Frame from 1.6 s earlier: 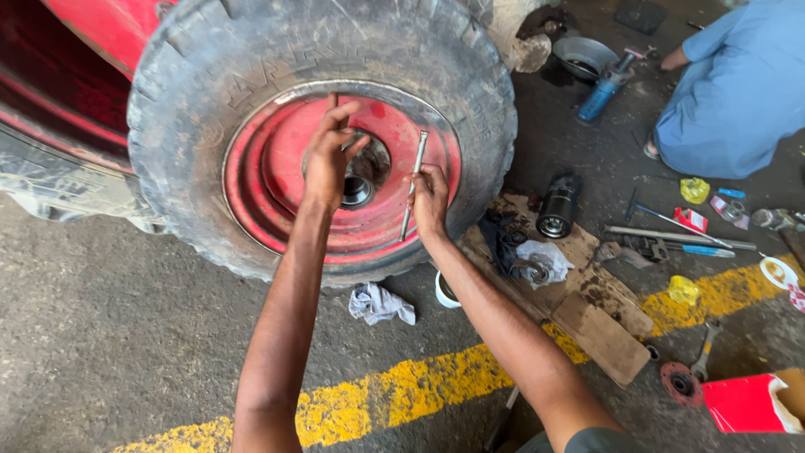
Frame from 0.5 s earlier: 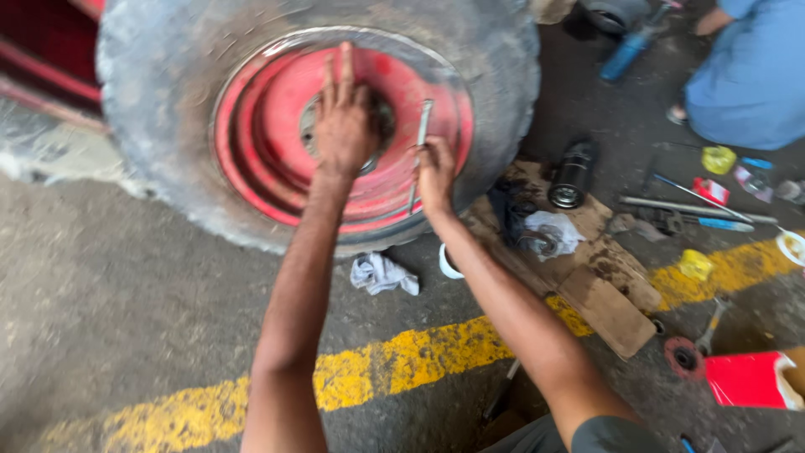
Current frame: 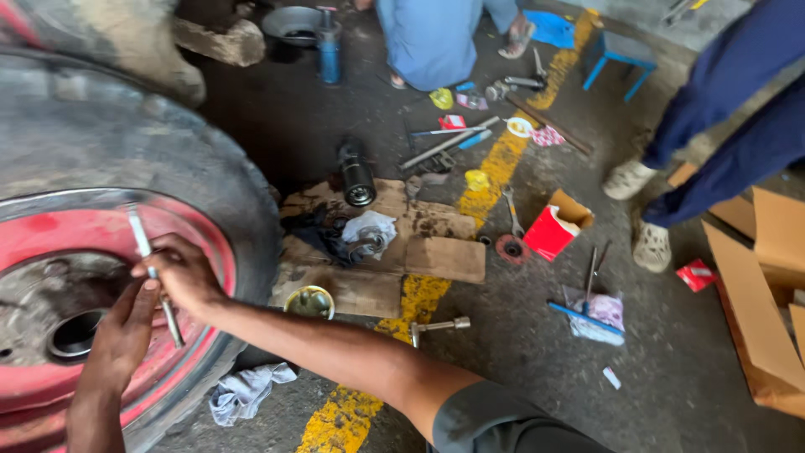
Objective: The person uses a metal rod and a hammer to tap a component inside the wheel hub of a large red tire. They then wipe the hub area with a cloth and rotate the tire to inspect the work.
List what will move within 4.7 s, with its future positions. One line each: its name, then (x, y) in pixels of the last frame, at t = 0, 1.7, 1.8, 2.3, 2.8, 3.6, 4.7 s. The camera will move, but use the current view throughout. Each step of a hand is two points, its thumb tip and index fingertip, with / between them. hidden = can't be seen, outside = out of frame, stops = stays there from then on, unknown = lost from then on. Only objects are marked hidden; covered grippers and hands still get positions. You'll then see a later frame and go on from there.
metal rod: (155, 276) outside outside outside (234, 416) outside (220, 443)
blue-headed hammer: hidden (467, 401) (467, 401) (434, 414) (431, 430) outside outside
grey-white rag: (245, 391) (245, 391) (245, 391) (240, 397) (250, 447) outside (332, 342)
left hand: (151, 282)/(144, 274) outside outside (220, 441)/(231, 422) (249, 416)/(257, 415) outside (241, 434)/(262, 396)

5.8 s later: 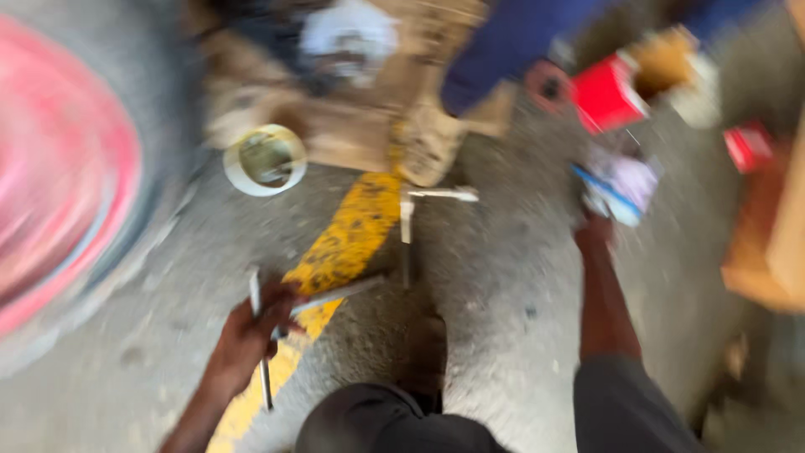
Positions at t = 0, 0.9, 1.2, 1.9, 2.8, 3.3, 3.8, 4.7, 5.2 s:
metal rod: (262, 340) (272, 375) (224, 357) (169, 381) outside (194, 404) (223, 364) outside (45, 389)
blue-headed hammer: (314, 301) (314, 301) (314, 301) (314, 301) (314, 301) (314, 301) (314, 301) (323, 318) (275, 263)
clear plastic bag: (619, 185) (322, 350) (252, 386) (261, 335) (342, 231) (357, 135) stops
light blue cloth: hidden (323, 328) (269, 358) (252, 361) outside (237, 404) (192, 361) (179, 418) (179, 418)
left hand: (289, 309)/(300, 295) (280, 328)/(295, 317) (248, 337)/(259, 314) (222, 371)/(228, 355) outside (182, 357)/(198, 325) (196, 333)/(195, 309) (216, 421)/(221, 404) outside/(40, 356)
right hand: (584, 227)/(588, 214) (421, 258)/(405, 257) (315, 296)/(298, 276) (310, 262)/(314, 249) (348, 234)/(339, 197) (255, 325)/(230, 297) (211, 395)/(185, 365) (331, 350)/(324, 327) (222, 377)/(234, 369)

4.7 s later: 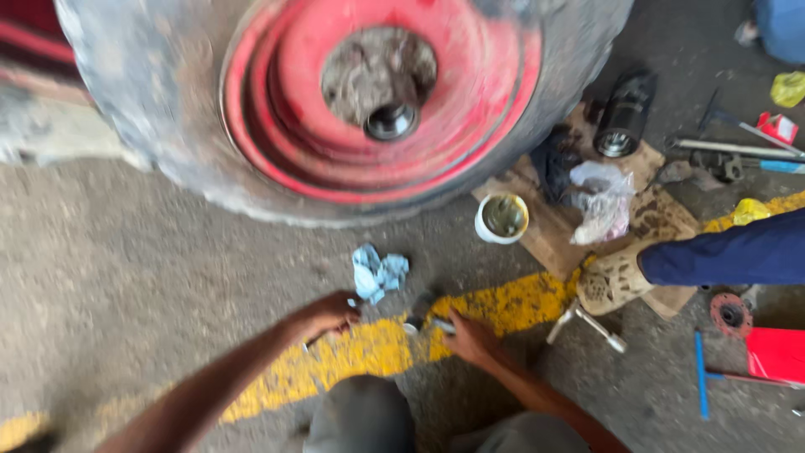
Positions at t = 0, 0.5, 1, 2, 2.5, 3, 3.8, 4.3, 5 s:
metal rod: (331, 322) (395, 193) (394, 186) (401, 167) (405, 169) (397, 180) (391, 181) (386, 176) (409, 174)
blue-headed hammer: (430, 318) (489, 246) (473, 261) (445, 291) (436, 311) (450, 288) (428, 290) (452, 296) (454, 274)
left hand: (362, 308)/(368, 302) (401, 169)/(405, 177) (399, 157)/(405, 167) (394, 138)/(406, 136) (396, 131)/(410, 134) (390, 151)/(400, 148) (381, 146)/(394, 149) (370, 139)/(395, 147) (397, 147)/(416, 154)
right hand: (446, 336)/(452, 317) (466, 264)/(469, 267) (450, 278)/(453, 276) (430, 311)/(428, 298) (424, 318)/(420, 299) (426, 306)/(430, 309) (410, 308)/(410, 300) (423, 310)/(431, 310) (427, 281)/(433, 287)

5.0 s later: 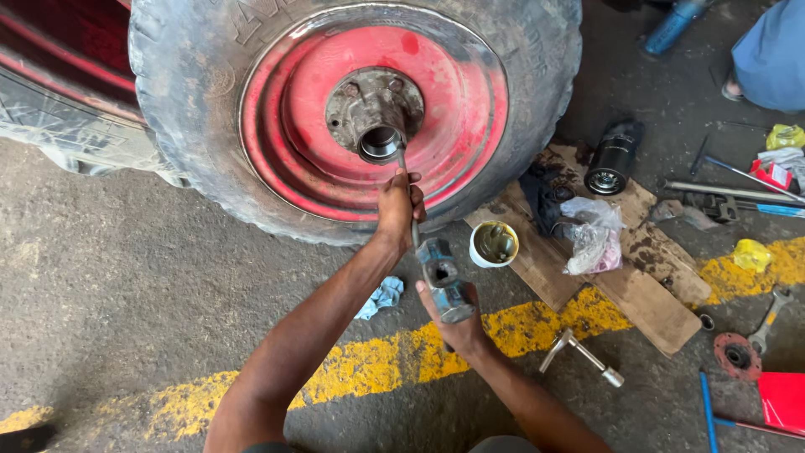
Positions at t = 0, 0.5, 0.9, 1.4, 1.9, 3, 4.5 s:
blue-headed hammer: (444, 284) (454, 359) (451, 283) (475, 343) (445, 287) (432, 294) (481, 186)
left hand: (398, 172)/(415, 178) (408, 160)/(425, 172) (404, 168)/(419, 177) (398, 169)/(410, 178) (387, 172)/(403, 179) (403, 167)/(419, 172) (403, 173)/(402, 151)
right hand: (418, 288)/(424, 295) (427, 311)/(430, 312) (424, 287)/(431, 295) (466, 298)/(450, 310) (423, 292)/(431, 306) (414, 302)/(417, 308) (451, 185)/(457, 192)

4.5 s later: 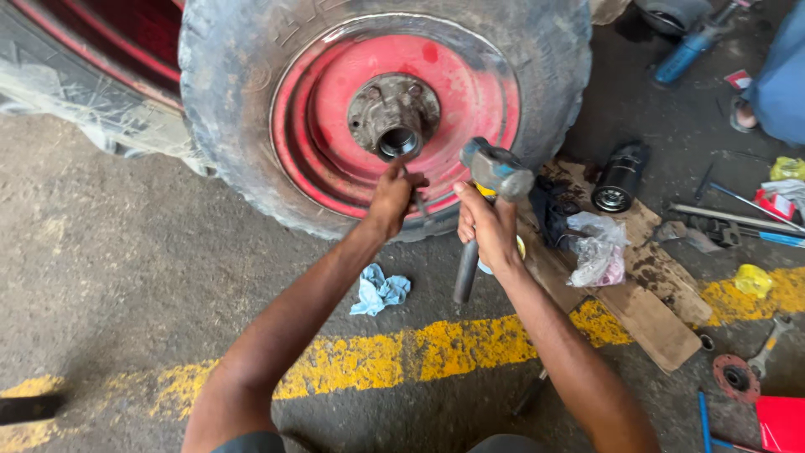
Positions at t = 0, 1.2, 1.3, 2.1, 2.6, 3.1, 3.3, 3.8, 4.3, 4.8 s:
metal rod: (413, 189) (412, 185) (415, 189) (415, 187) (422, 186) (428, 185) (424, 192) (425, 184) (423, 181) (430, 183)
blue-headed hammer: (489, 189) (513, 200) (505, 217) (479, 334) (479, 275) (481, 357) (449, 285) (492, 259) (491, 262) (491, 272)
left hand: (413, 175)/(413, 156) (423, 194)/(428, 184) (425, 201)/(432, 189) (423, 204)/(428, 197) (429, 208)/(438, 201) (438, 204)/(446, 195) (437, 205)/(445, 195) (446, 195)/(440, 189) (438, 186)/(428, 184) (443, 204)/(452, 191)
right hand: (460, 186)/(465, 194) (481, 198)/(487, 206) (472, 219)/(478, 222) (445, 287)/(450, 283) (450, 274)/(456, 287) (449, 294)/(451, 293) (426, 269)/(430, 272) (462, 266)/(471, 280) (464, 261)/(470, 274) (468, 272)/(475, 280)

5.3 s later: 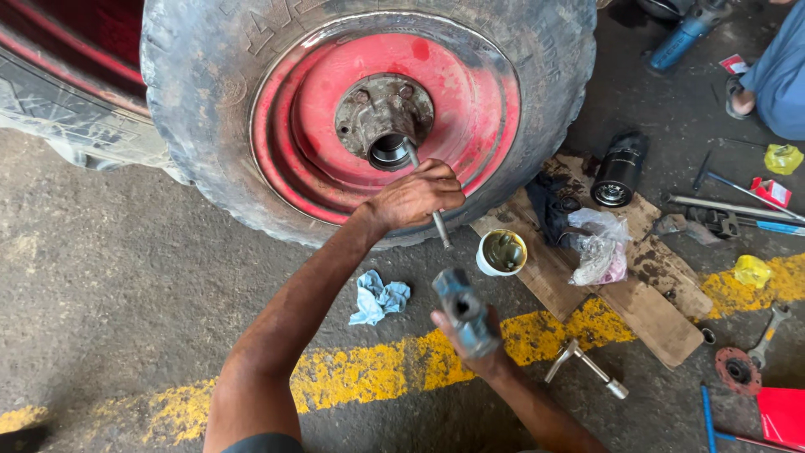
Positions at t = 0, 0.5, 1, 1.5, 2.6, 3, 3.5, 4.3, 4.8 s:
metal rod: (428, 194) (432, 200) (405, 201) (420, 190) (398, 202) (415, 191) (415, 191) (422, 191) (410, 193)
blue-headed hammer: (465, 316) (506, 384) (470, 311) (471, 308) (435, 301) (469, 300) (464, 274) (471, 319) (454, 319)
left hand: (439, 215)/(451, 206) (438, 222)/(449, 215) (432, 221)/(433, 207) (432, 217)/(450, 208) (411, 231)/(420, 222) (433, 216)/(434, 205) (432, 209)/(434, 197) (432, 219)/(441, 210) (420, 218)/(424, 213)
right hand: (439, 318)/(440, 312) (442, 321)/(454, 313) (440, 315)/(449, 323) (441, 313)/(446, 320) (410, 307)/(413, 303) (439, 304)/(443, 307) (438, 274)/(446, 285) (445, 315)/(450, 323) (427, 315)/(438, 329)

